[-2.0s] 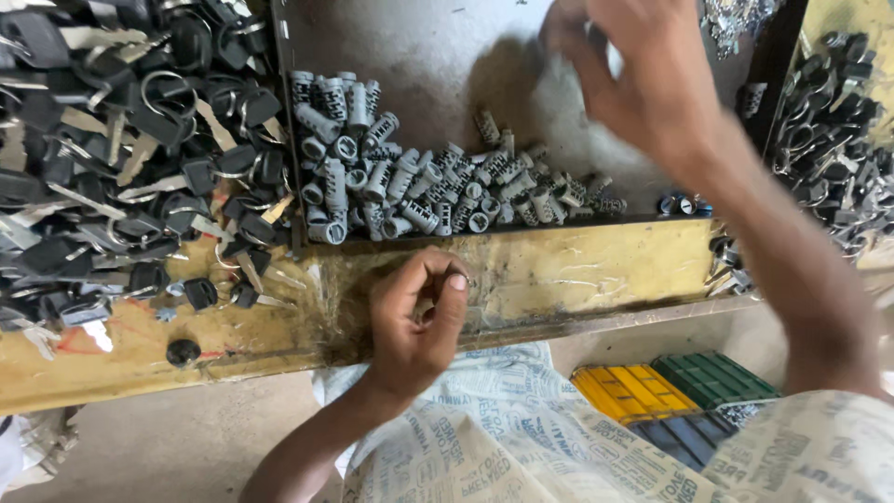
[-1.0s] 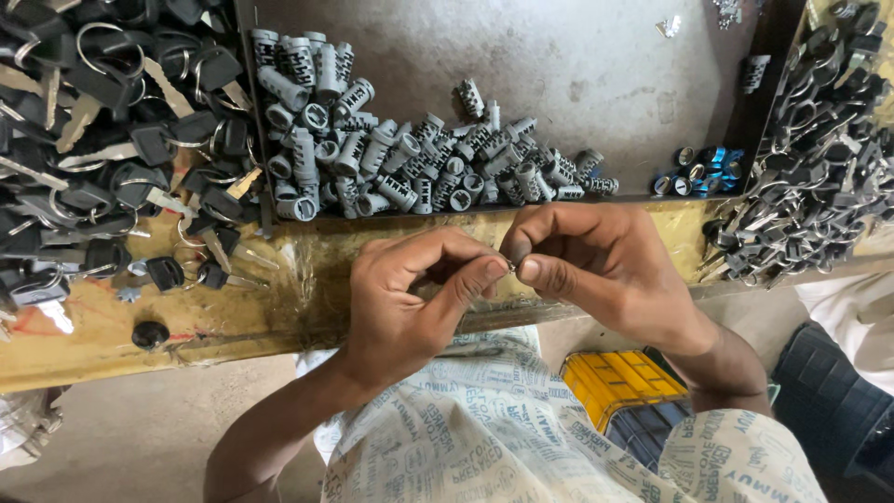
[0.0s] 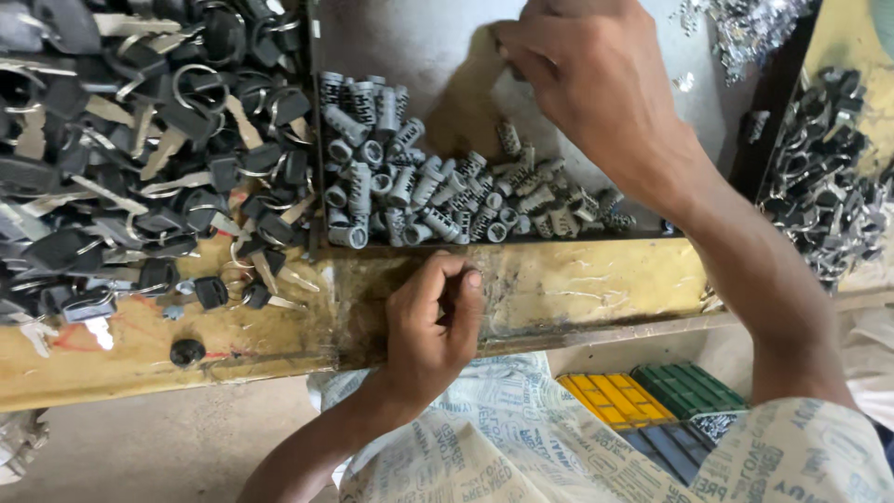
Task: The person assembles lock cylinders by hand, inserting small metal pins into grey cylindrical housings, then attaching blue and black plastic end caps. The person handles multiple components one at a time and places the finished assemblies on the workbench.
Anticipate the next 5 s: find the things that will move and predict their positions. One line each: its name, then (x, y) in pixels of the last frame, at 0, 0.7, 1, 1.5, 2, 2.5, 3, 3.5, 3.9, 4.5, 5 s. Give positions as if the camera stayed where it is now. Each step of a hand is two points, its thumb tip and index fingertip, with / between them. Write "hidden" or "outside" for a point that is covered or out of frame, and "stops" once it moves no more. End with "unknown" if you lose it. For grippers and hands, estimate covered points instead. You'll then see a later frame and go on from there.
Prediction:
grey lock cylinder: hidden hidden hidden (550, 345) (581, 249) (614, 151) (595, 218) (575, 288) (529, 311) (517, 306) (508, 297)
tiny metal lock piece: hidden hidden hidden (516, 310) (510, 306) hidden hidden hidden (514, 288) (499, 285) hidden
left hand: (476, 276)/(473, 279) (478, 271)/(475, 274) (473, 268)/(469, 273) (499, 304)/(514, 308) (497, 294)/(510, 294) (487, 289)/(492, 294) (492, 285)/(492, 293) (494, 301)/(506, 317) (507, 310)/(512, 324) (496, 301)/(495, 310) (501, 295)/(489, 296)
right hand: (522, 50)/(512, 42) (502, 49)/(503, 46) (503, 53)/(512, 42) (520, 304)/(543, 305) (525, 296)/(540, 282) (539, 138)/(540, 125) (551, 98)/(526, 89) (587, 301)/(597, 285) (527, 312)/(533, 287) (543, 298)/(515, 280) (526, 300)/(504, 269)

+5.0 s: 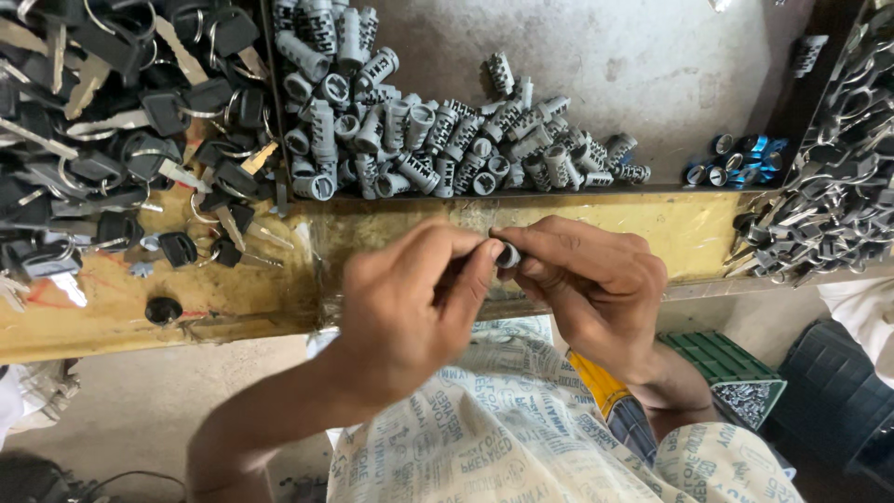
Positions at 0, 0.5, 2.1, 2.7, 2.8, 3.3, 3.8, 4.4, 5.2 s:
grey lock cylinder: (507, 256) (505, 251) (505, 307) (488, 296) (460, 290) (448, 262) (447, 257) (498, 277) (505, 257)
blue end cap: hidden hidden (510, 307) (491, 290) (465, 285) (452, 259) (451, 254) (506, 275) (494, 261)
pair of black-headed keys on a ring: hidden hidden hidden hidden hidden hidden hidden (558, 289) (519, 282)
left hand: (498, 253)/(485, 255) (503, 232)/(507, 224) (509, 292)/(504, 282) (498, 284)/(525, 278) (472, 282)/(480, 268) (459, 260)/(458, 242) (460, 249)/(460, 240) (511, 293)/(519, 260) (476, 264)/(495, 241)
right hand: (528, 259)/(501, 224) (535, 273)/(519, 238) (532, 313)/(533, 288) (499, 307)/(506, 293) (521, 280)/(523, 265) unknown

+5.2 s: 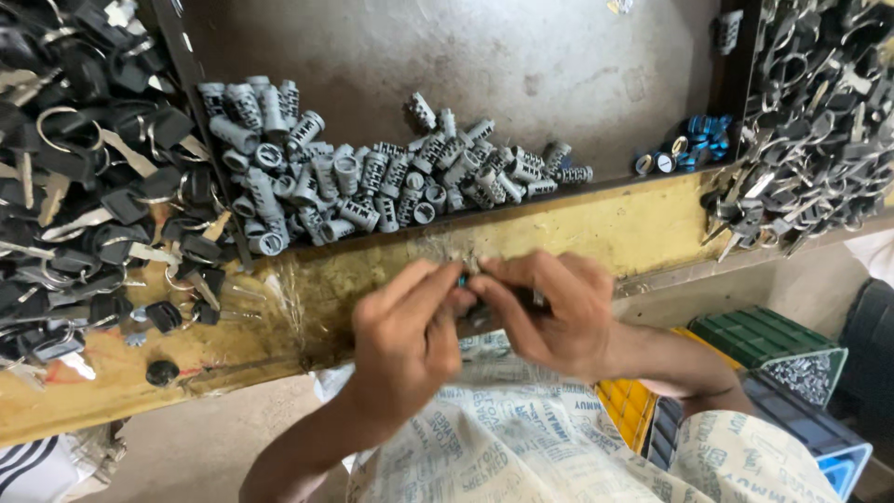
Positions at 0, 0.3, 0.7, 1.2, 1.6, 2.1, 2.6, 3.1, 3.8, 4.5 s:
grey lock cylinder: (466, 277) (469, 271) (473, 262) (473, 276) (458, 260) (444, 259) (422, 287) hidden hidden hidden
blue end cap: (462, 281) (488, 262) (481, 259) (488, 265) (464, 259) (451, 258) (437, 287) (435, 295) (432, 305) hidden
pair of black-headed keys on a ring: (489, 298) (507, 280) (507, 257) (532, 250) (485, 251) (473, 253) (474, 289) (445, 255) (473, 267) (475, 292)
left hand: (446, 287)/(460, 262) (484, 267)/(495, 256) (469, 258)/(489, 242) (492, 272)/(492, 247) (457, 261)/(468, 249) (433, 252)/(450, 245) (477, 316)/(482, 263) (436, 281)/(448, 298) (487, 296)/(481, 272) (473, 311)/(451, 285)
right hand: (479, 284)/(495, 278) (513, 248)/(515, 256) (527, 275)/(506, 237) (575, 260)/(571, 247) (577, 259)/(568, 259) (493, 284)/(483, 235) (502, 297)/(495, 303) (515, 236)/(474, 219) (491, 263)/(482, 211) (506, 294)/(511, 280)

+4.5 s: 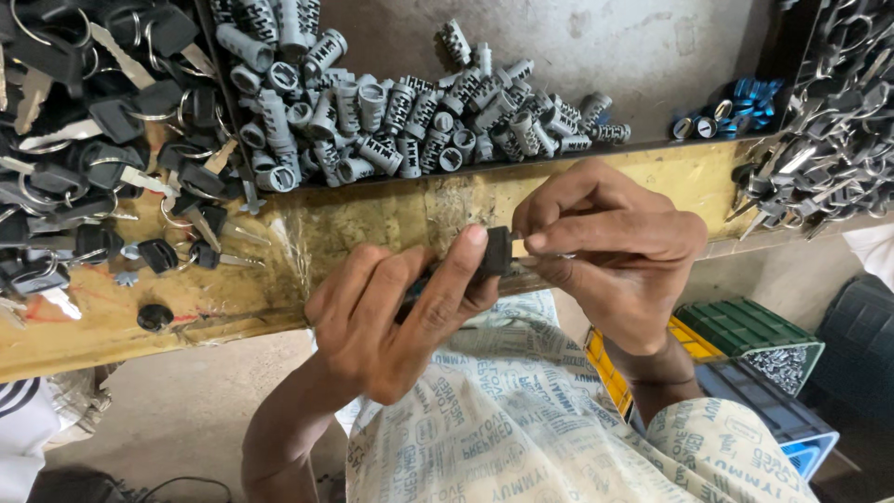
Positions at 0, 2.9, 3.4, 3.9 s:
left hand: (489, 273)/(472, 242) (445, 234)/(453, 227) (477, 228)/(484, 224) (473, 224)/(477, 215)

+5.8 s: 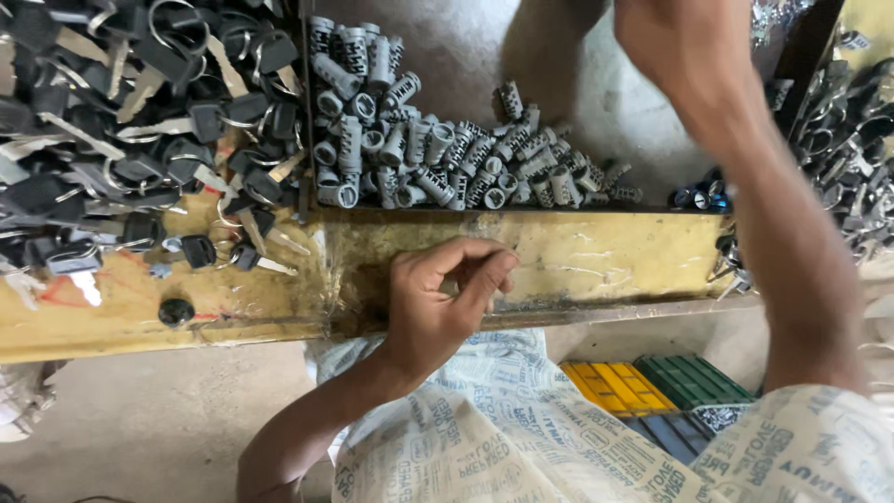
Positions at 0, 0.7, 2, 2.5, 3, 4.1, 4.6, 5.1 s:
tiny metal lock piece: hidden (517, 265) hidden hidden hidden (502, 274) stops
left hand: (502, 258)/(507, 257) (510, 262)/(506, 253) (452, 247)/(464, 243) (460, 249)/(469, 245) (454, 245)/(468, 245) (486, 270)/(500, 263) (480, 267)/(493, 261) (484, 273)/(492, 259)

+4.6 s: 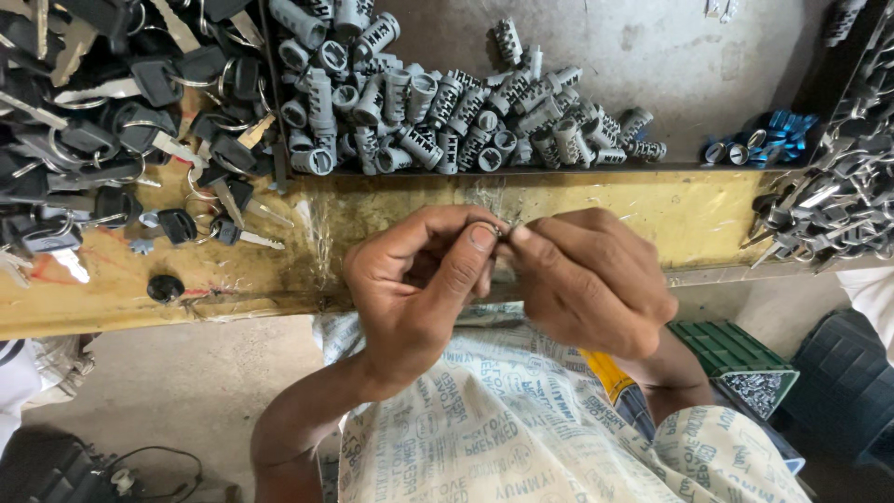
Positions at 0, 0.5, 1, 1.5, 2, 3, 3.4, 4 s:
tiny metal lock piece: (504, 232) (502, 234) (512, 242) (515, 252) (504, 234) (500, 232) (501, 256) (513, 260)
left hand: (483, 233)/(497, 227) (487, 239)/(496, 224) (496, 244)/(504, 238) (498, 253)/(503, 240) (498, 252)/(494, 234) (499, 253)/(497, 239) (481, 254)/(501, 247) (490, 256)/(505, 244)
right hand: (519, 227)/(525, 225) (527, 236)/(513, 225) (544, 236)/(541, 238) (537, 241)/(549, 223) (524, 237)/(527, 221) (525, 224)/(533, 209) (513, 256)/(534, 252) (518, 256)/(539, 258)

